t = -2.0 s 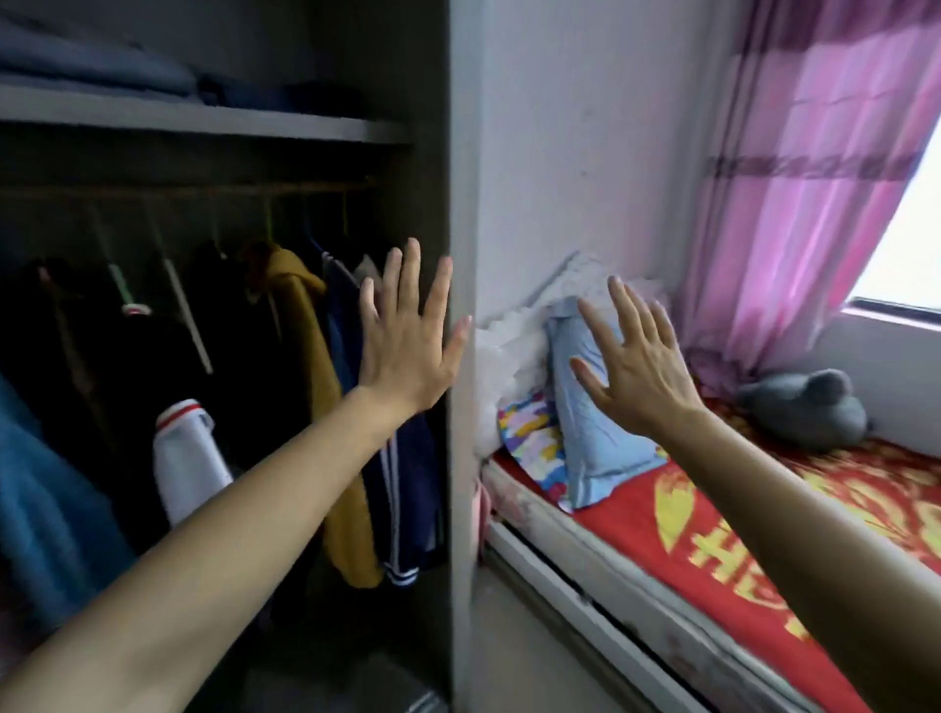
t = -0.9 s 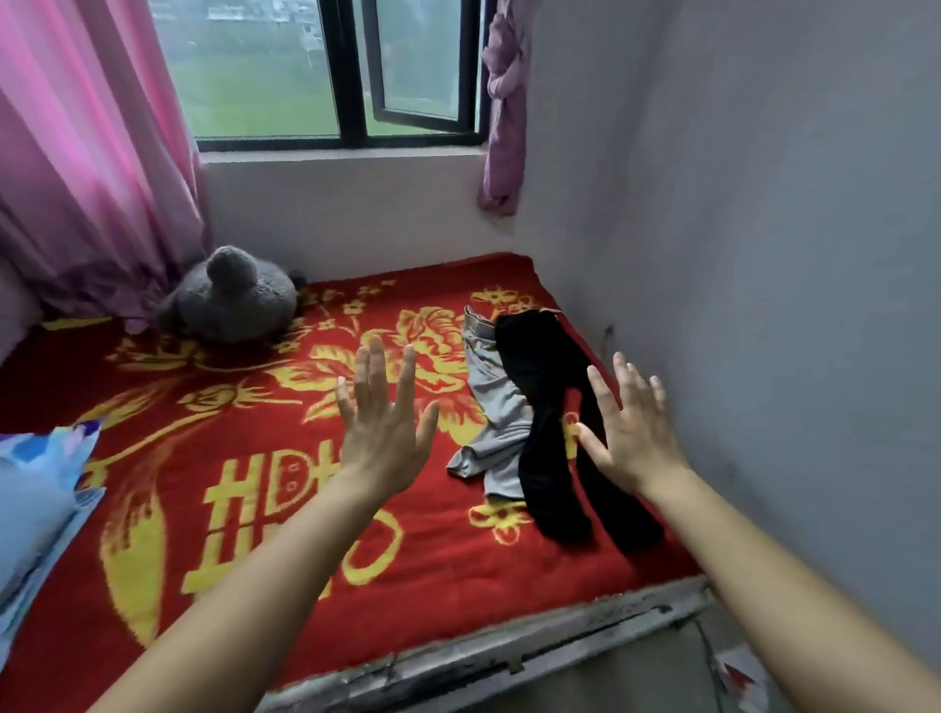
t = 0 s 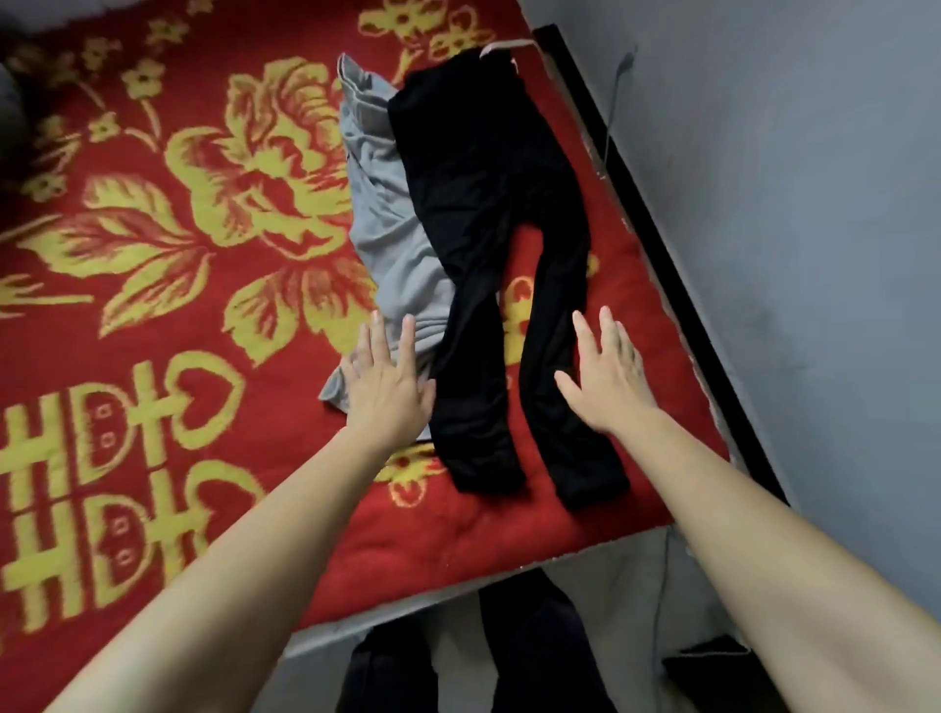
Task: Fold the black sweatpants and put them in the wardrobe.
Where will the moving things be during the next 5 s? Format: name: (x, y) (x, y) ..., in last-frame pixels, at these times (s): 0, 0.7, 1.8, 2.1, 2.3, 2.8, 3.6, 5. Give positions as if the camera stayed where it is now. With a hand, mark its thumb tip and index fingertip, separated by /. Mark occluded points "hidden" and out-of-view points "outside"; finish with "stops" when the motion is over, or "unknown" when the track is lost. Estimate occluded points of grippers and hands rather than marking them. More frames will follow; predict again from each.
black sweatpants: (488, 228) (484, 310) (469, 355) (484, 376) (483, 389) (474, 398) (383, 318) (136, 454)
left hand: (433, 377)/(402, 317) (459, 365)/(461, 353) (433, 342)/(420, 296) (444, 376)/(449, 328) (458, 384)/(454, 358) (444, 304)/(444, 248) (123, 49)/(127, 2) unknown
right hand: (561, 369)/(584, 310) (545, 371)/(545, 359) (510, 420)/(510, 416) (530, 440)/(540, 456) (526, 339)/(545, 332) (526, 319)/(519, 286) (421, 164)/(464, 136) unknown

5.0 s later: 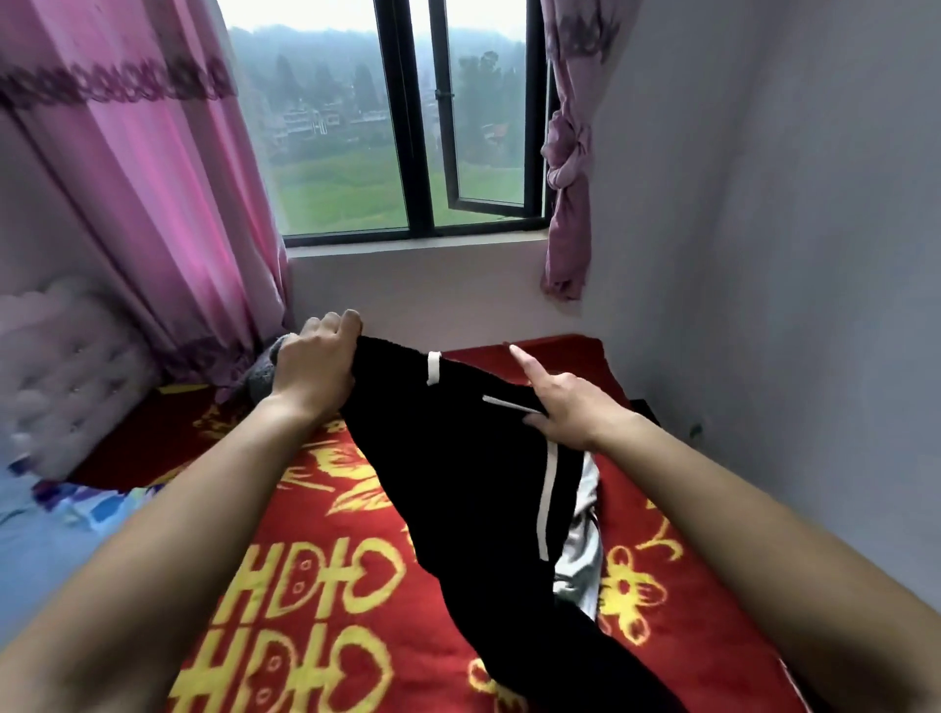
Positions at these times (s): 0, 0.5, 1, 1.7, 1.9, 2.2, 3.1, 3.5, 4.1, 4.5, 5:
black sweatpants: (478, 515) (417, 425) (269, 459) (299, 528) (327, 480) (317, 292) (321, 592) (354, 625) (378, 683) (371, 677) (376, 683)
left hand: (336, 363)/(346, 333) (183, 251)/(185, 208) (143, 353)/(115, 304) (210, 432)/(217, 418) (234, 365)/(243, 357) (131, 141)/(131, 140) (223, 705)/(248, 693) outside outside outside outside
right hand: (530, 417)/(511, 359) (445, 244)/(459, 195) (329, 284)/(353, 268) (382, 424)/(381, 424) (394, 347)/(398, 345) (342, 134)/(352, 122) (422, 687)/(414, 664) outside outside outside (482, 680)/(496, 670)

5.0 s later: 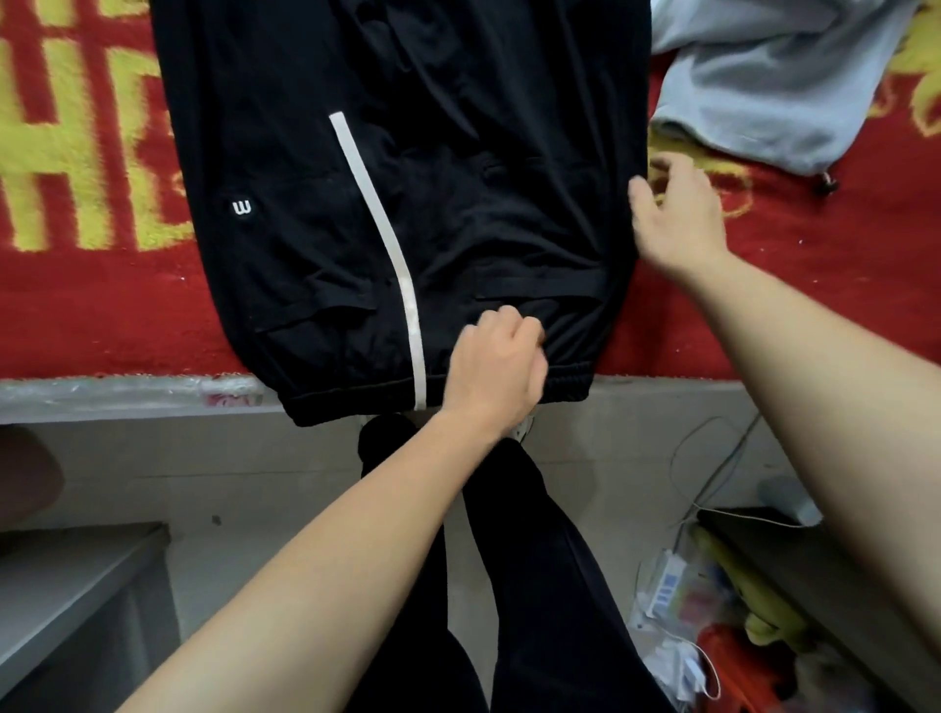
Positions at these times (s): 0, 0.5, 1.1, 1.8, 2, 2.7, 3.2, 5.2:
black sweatpants: (419, 169) (417, 179) (289, 111) (293, 177) (303, 199) (312, 155) (311, 78) outside
left hand: (535, 349)/(528, 337) (591, 361)/(575, 344) (257, 388)/(266, 368) (240, 343)/(266, 356) (294, 367)/(291, 365) (247, 292)/(243, 336) (205, 152)/(170, 128) outside
right hand: (637, 177)/(654, 161) (631, 141)/(631, 137) (201, 75)/(210, 101) (368, 308)/(434, 301) (401, 321)/(423, 315) (385, 232)/(428, 242) (438, 123)/(452, 75) outside

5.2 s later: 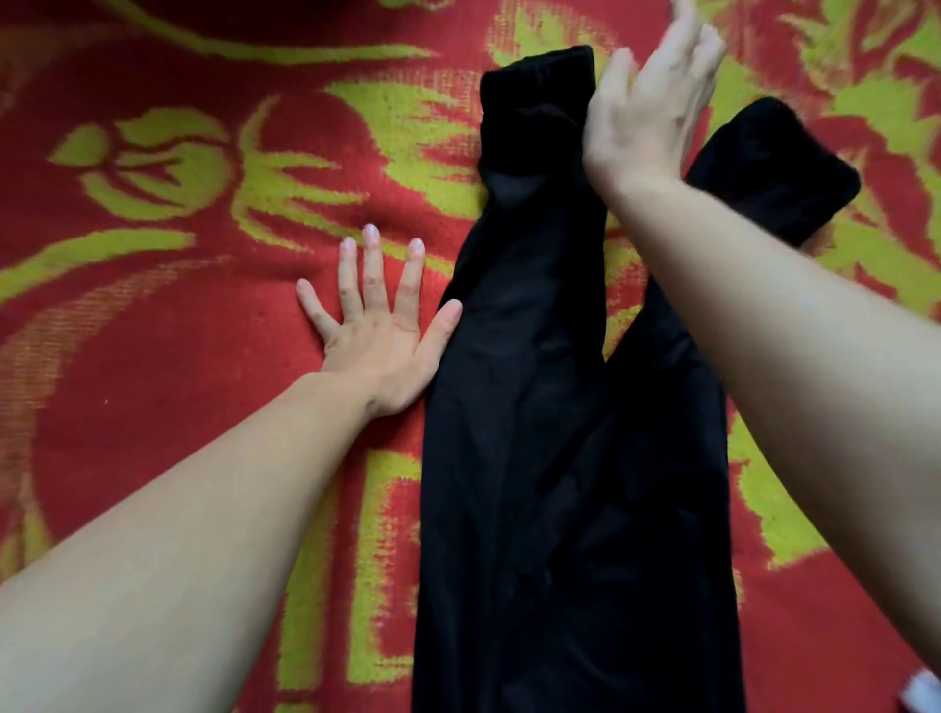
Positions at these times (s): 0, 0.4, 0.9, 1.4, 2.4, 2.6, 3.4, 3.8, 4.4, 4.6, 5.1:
black sweatpants: (573, 485) (568, 493) (571, 492) (569, 475) (553, 476) (555, 488) (555, 660) outside outside outside outside
left hand: (452, 302)/(409, 237) (444, 298)/(411, 237) (444, 300)/(412, 240) (446, 300)/(410, 240) (442, 297)/(409, 236) (441, 293)/(409, 234) (483, 710)/(411, 634) outside outside outside outside
right hand: (679, 75)/(723, 27) (475, 143)/(494, 82) (797, 170)/(800, 162) (658, 159)/(690, 196) (494, 249)/(515, 178) (530, 257)/(560, 189) outside/(725, 652) outside outside outside outside

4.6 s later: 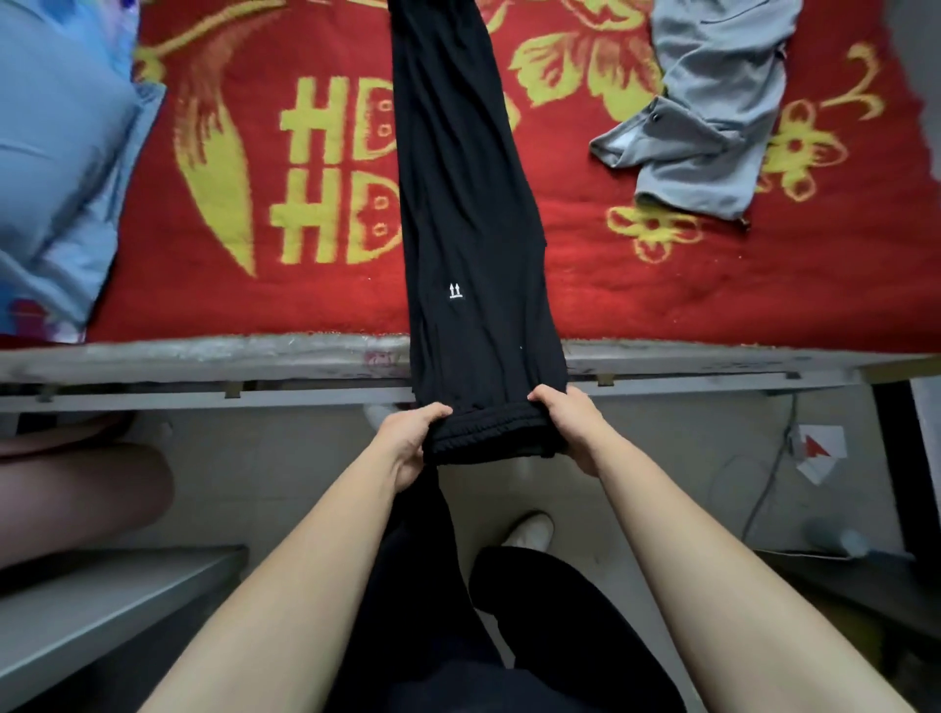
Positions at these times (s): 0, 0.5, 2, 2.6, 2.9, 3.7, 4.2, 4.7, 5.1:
black sweatpants: (473, 221) (471, 215) (466, 209) (471, 197) (474, 230) (457, 184) (464, 196) (467, 203) (476, 234)
left hand: (456, 417)/(456, 421) (444, 354)/(451, 362) (438, 341)/(446, 287) (431, 334)/(445, 295) (448, 377)/(445, 353) (457, 253)/(441, 212) (423, 286)/(444, 239) (433, 288)/(450, 246) (453, 322)/(455, 292)
right hand: (529, 395)/(534, 402) (536, 337)/(530, 350) (490, 320)/(497, 260) (537, 311)/(513, 289) (544, 351)/(543, 339) (495, 250)/(488, 195) (517, 267)/(494, 225) (522, 274)/(497, 233) (525, 320)/(511, 274)

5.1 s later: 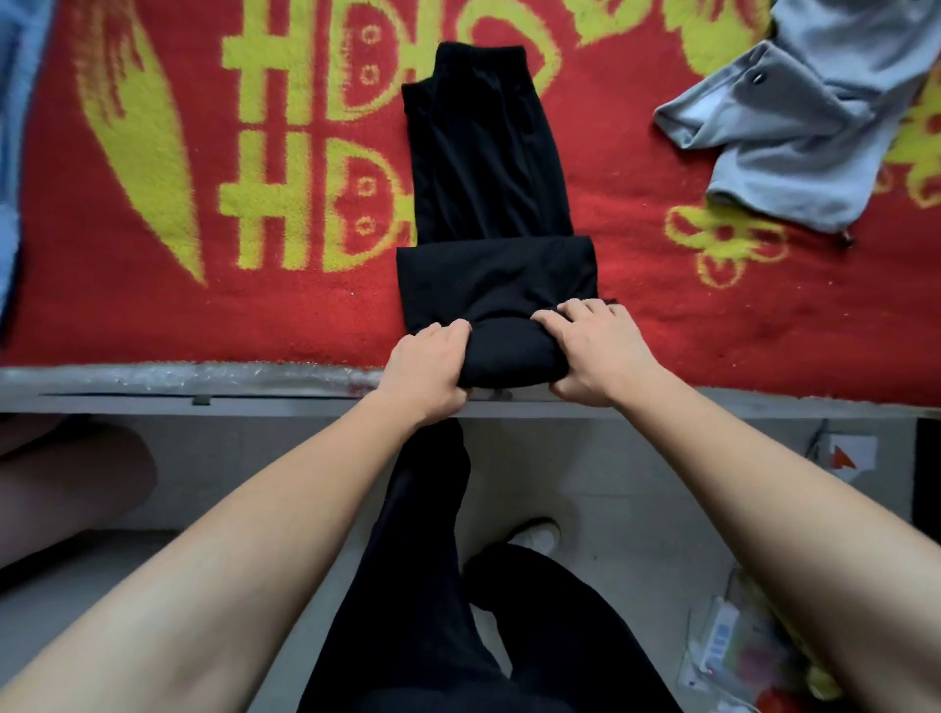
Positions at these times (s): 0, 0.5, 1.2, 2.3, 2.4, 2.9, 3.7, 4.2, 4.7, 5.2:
black sweatpants: (493, 250) (506, 258) (482, 196) (484, 195) (478, 196) (444, 257) hidden hidden hidden hidden
left hand: (458, 380)/(462, 338) (447, 273)/(452, 260) (458, 220)/(436, 167) (441, 180)/(458, 199) (431, 182)/(449, 203) (264, 181)/(363, 232) unknown
right hand: (551, 381)/(537, 313) (561, 253)/(546, 233) (508, 209)/(523, 160) (524, 165)/(510, 185) (522, 170)/(506, 185) (606, 109)/(516, 182) unknown

